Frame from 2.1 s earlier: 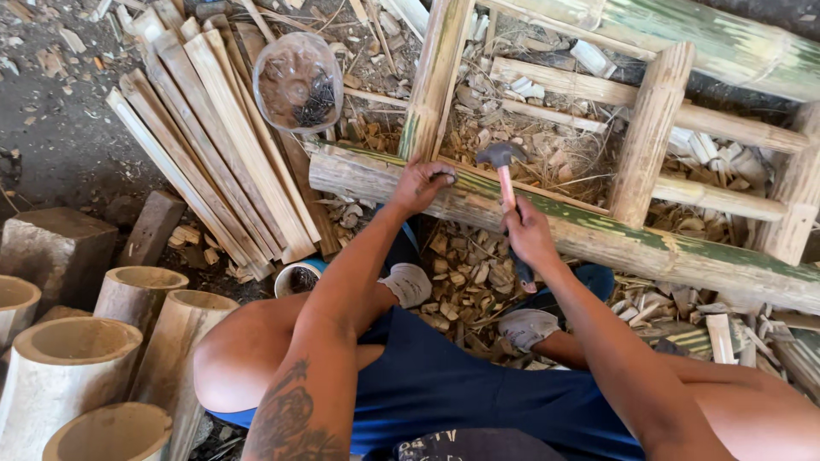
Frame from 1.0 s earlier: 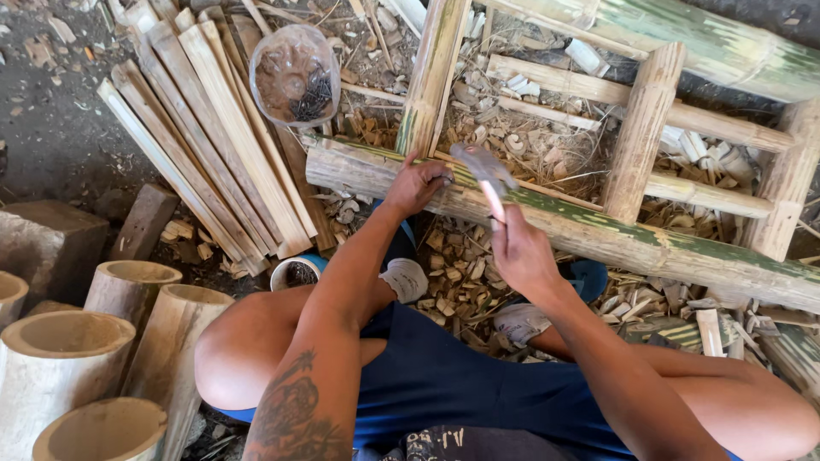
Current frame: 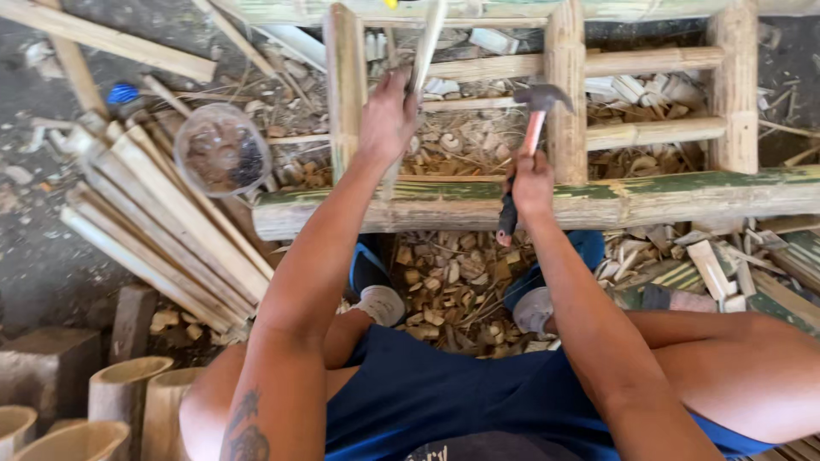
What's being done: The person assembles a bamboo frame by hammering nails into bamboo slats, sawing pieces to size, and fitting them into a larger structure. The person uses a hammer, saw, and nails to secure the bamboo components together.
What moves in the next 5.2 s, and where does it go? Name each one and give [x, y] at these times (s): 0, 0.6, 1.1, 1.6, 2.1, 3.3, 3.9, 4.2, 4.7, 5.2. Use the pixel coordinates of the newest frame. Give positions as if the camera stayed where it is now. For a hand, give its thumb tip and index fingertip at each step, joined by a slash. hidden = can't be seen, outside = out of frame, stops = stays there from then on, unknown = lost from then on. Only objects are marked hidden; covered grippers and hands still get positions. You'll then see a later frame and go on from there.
claw hammer with red and black handle: [527, 154] [622, 65] outside outside [582, 4] [570, 4] [549, 1] [563, 4] [583, 30] [581, 30]
thin narrow bamboo strip: [414, 90] [538, 100] [535, 107] [534, 107] [537, 109] [539, 102] [541, 106] [541, 110] [538, 118] hidden
left hand: [411, 97]/[407, 71] [541, 87]/[529, 76] [539, 104]/[525, 100] [540, 109]/[535, 113] [544, 150]/[510, 136] [550, 187]/[535, 162] [552, 185]/[533, 153] stops
right hand: [524, 150]/[513, 160] [614, 63]/[609, 69] outside outside [588, 13]/outside [593, 11]/outside outside [594, 5]/[549, 3] [583, 43]/[578, 2] [587, 45]/[579, 8]

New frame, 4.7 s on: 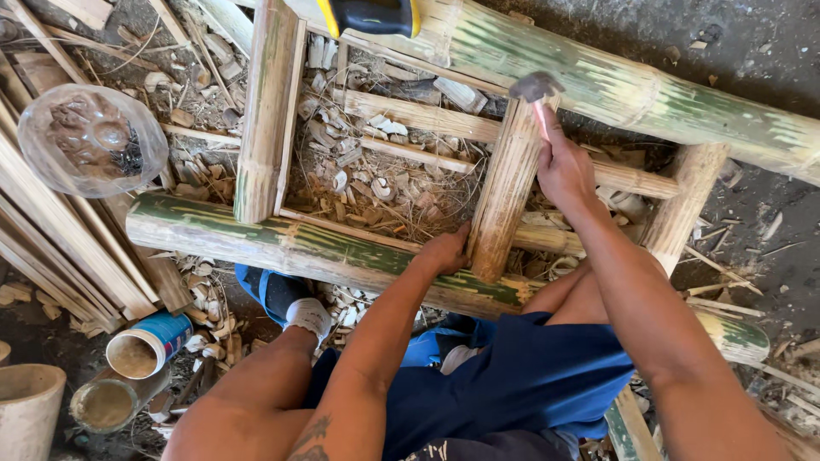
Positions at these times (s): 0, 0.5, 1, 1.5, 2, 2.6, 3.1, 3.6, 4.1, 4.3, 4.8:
claw hammer with red and black handle: [547, 136] [546, 135] [540, 116] [504, 87] [460, 75] [481, 64] [511, 82] [517, 91] [541, 225] [539, 237] [541, 230]
left hand: [468, 263]/[465, 218] [468, 264]/[466, 220] [468, 261]/[469, 223] [472, 264]/[472, 226] [474, 265]/[474, 225] [476, 265]/[478, 227] [475, 267]/[474, 226] [477, 262]/[470, 218] [469, 261]/[458, 258] [469, 260]/[454, 257] [471, 260]/[448, 258]
right hand: [543, 149]/[553, 105] [546, 152]/[553, 110] [549, 135]/[535, 95] [503, 91]/[457, 79] [457, 86]/[432, 79] [464, 93]/[443, 76] [494, 95]/[463, 88] [499, 104]/[482, 90] [540, 235]/[512, 221] [531, 241]/[509, 229] [535, 240]/[517, 226]

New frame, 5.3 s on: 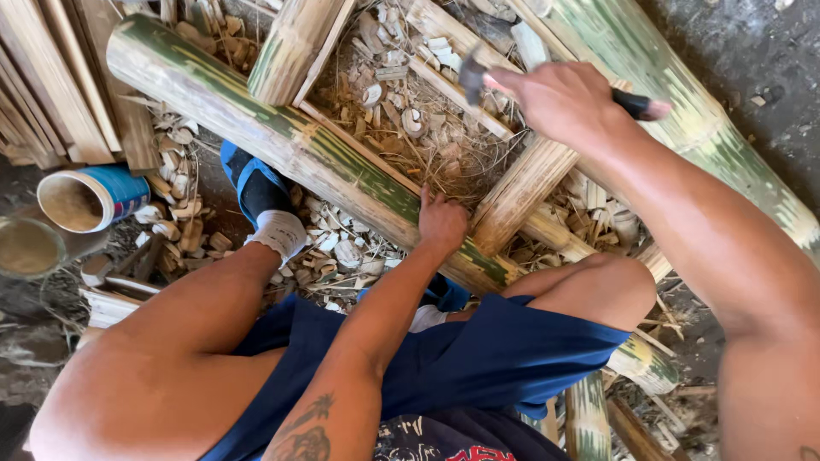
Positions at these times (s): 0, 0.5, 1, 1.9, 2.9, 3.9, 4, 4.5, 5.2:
claw hammer with red and black handle: [557, 92] [483, 62] [531, 97] [528, 79] [482, 141] [490, 175] [479, 150] [497, 190] [378, 221]
left hand: [459, 220]/[455, 222] [463, 220]/[459, 225] [466, 227]/[461, 228] [472, 228]/[469, 223] [328, 151]/[323, 126] [332, 156]/[323, 125] [333, 155]/[320, 124] [333, 145]/[325, 109] [383, 93]/[380, 91]
right hand: [542, 92]/[496, 77] [481, 79]/[453, 70] [506, 113]/[505, 109] [509, 84]/[469, 78] [444, 155]/[441, 149] [460, 171]/[468, 177] [459, 164]/[455, 176] [480, 205]/[489, 203] [363, 232]/[373, 220]

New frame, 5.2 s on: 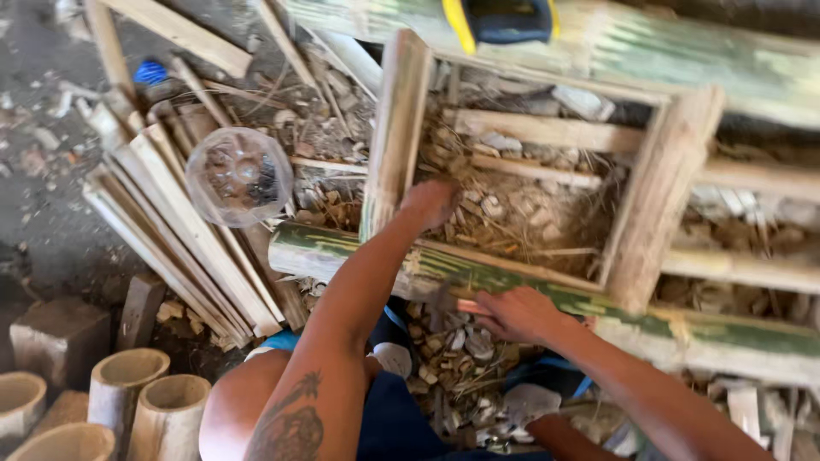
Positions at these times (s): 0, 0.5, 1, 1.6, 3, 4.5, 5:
claw hammer with red and black handle: [493, 310] [480, 336] [467, 335] stops
wide flat bamboo slat: hidden hidden hidden hidden [86, 206] [465, 274] [465, 274]
orange-brown wooden block: hidden hidden hidden hidden hidden outside [769, 450]
left hand: [456, 195]/[452, 193] [465, 256]/[460, 248] [475, 245]/[457, 236] [215, 199]/[213, 198] [128, 238]/[119, 222] [618, 424]/[637, 407] [578, 355]/[584, 335]
right hand: [483, 325]/[488, 310] [481, 336]/[476, 315] [471, 314]/[471, 272] [341, 280]/[343, 260] [373, 298]/[371, 284] outside [699, 406]/[819, 391]

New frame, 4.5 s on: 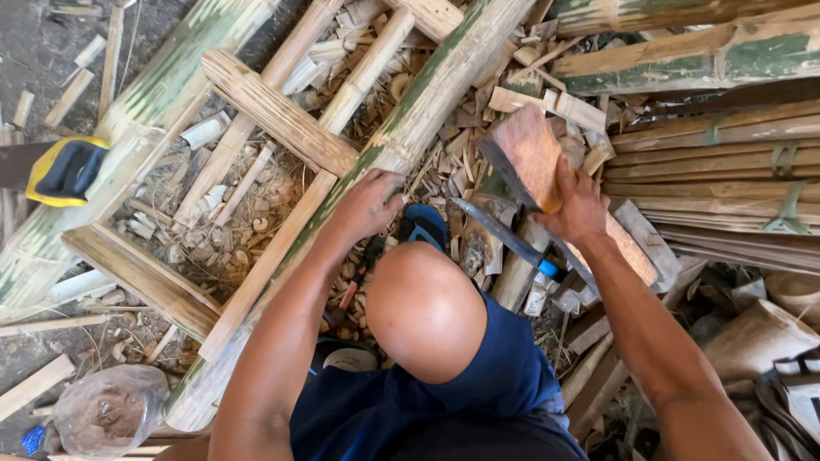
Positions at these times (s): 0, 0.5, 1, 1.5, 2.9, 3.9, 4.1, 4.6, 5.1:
wide flat bamboo slat: [268, 265] [268, 265] [268, 265] [268, 265] [283, 234] [277, 225] stops
orange-brown wooden block: [570, 199] [467, 99] stops
machete with blue handle: [512, 239] [512, 239] [512, 239] [503, 211] [366, 75] [374, 87] [371, 90] [368, 90] [365, 94]
left hand: [402, 201]/[403, 180] [357, 207]/[355, 194] [351, 216]/[349, 206] [347, 225]/[346, 212] [335, 202]/[314, 182] [334, 189]/[315, 169] [336, 188]/[314, 172] [336, 185]/[315, 178] [341, 187]/[320, 180]
right hand: [532, 223]/[562, 156] [423, 134]/[412, 52] [495, 196]/[510, 200] [522, 242]/[526, 232] [403, 125]/[411, 118] [394, 135]/[406, 130] [389, 134]/[402, 130] [387, 136]/[400, 132] [396, 153]/[403, 127]

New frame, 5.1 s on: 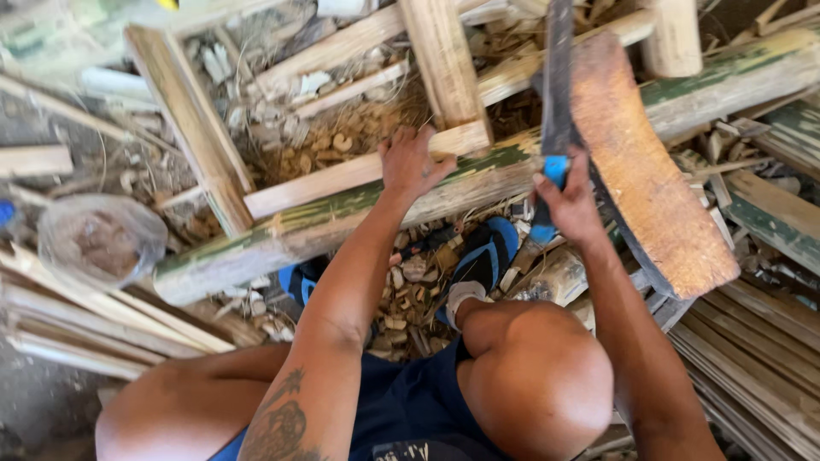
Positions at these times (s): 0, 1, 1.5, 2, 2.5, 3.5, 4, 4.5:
wide flat bamboo slat: [370, 168] [471, 146] [531, 171] [578, 189] [596, 161] [572, 165] [619, 181] [612, 169]
machete with blue handle: [557, 102] [573, 99] [608, 105] [656, 96] [664, 113] [729, 168] [667, 113] [663, 139]
left hand: [449, 166]/[429, 142] [563, 153]/[548, 114] [457, 218]/[456, 186] [513, 238]/[514, 210] [504, 221]/[510, 199] [476, 222]/[485, 203] [519, 214]/[528, 185] [502, 224]/[514, 205]
right hand: [536, 178]/[559, 155] [563, 196]/[580, 182] [586, 189]/[600, 182] [622, 182]/[642, 181] [633, 172]/[653, 172] [656, 199]/[667, 195] [636, 191]/[652, 192] [629, 191]/[644, 197]

